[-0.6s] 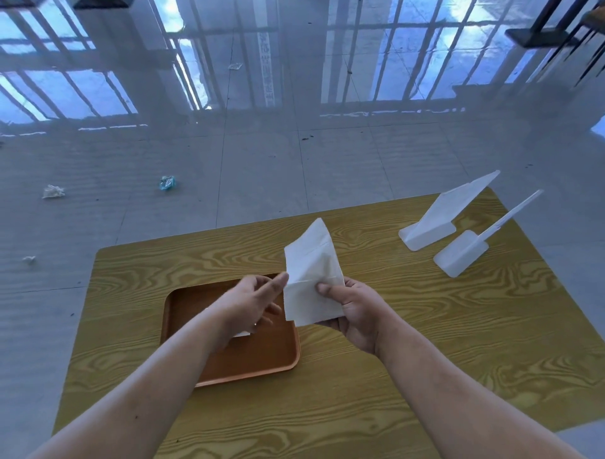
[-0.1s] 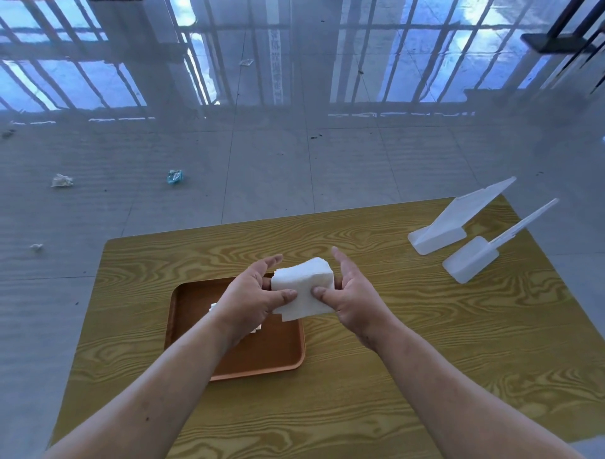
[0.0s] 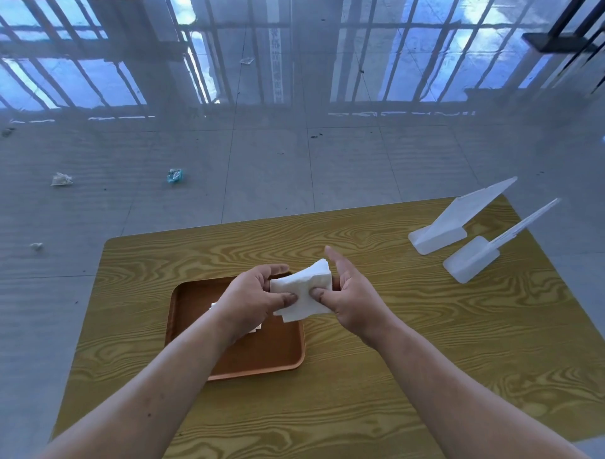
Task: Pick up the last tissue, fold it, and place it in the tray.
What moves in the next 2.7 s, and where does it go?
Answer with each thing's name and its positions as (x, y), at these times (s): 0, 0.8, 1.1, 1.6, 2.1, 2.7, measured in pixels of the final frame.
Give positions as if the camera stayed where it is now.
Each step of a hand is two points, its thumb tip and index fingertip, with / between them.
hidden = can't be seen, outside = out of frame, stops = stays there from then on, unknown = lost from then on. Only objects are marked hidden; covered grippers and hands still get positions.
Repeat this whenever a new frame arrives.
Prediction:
white paper tissue: (302, 291) (264, 291) (245, 288) (225, 307) (228, 311) (234, 317)
left hand: (295, 300)/(290, 272) (260, 280)/(262, 276) (230, 286)/(237, 281) (213, 312)/(213, 294) (224, 331)/(222, 309) (229, 335)/(229, 293)
right hand: (313, 292)/(326, 248) (275, 282)/(269, 282) (263, 283)/(253, 278) (244, 312)/(234, 289) (245, 322)/(240, 302) (244, 332)/(240, 294)

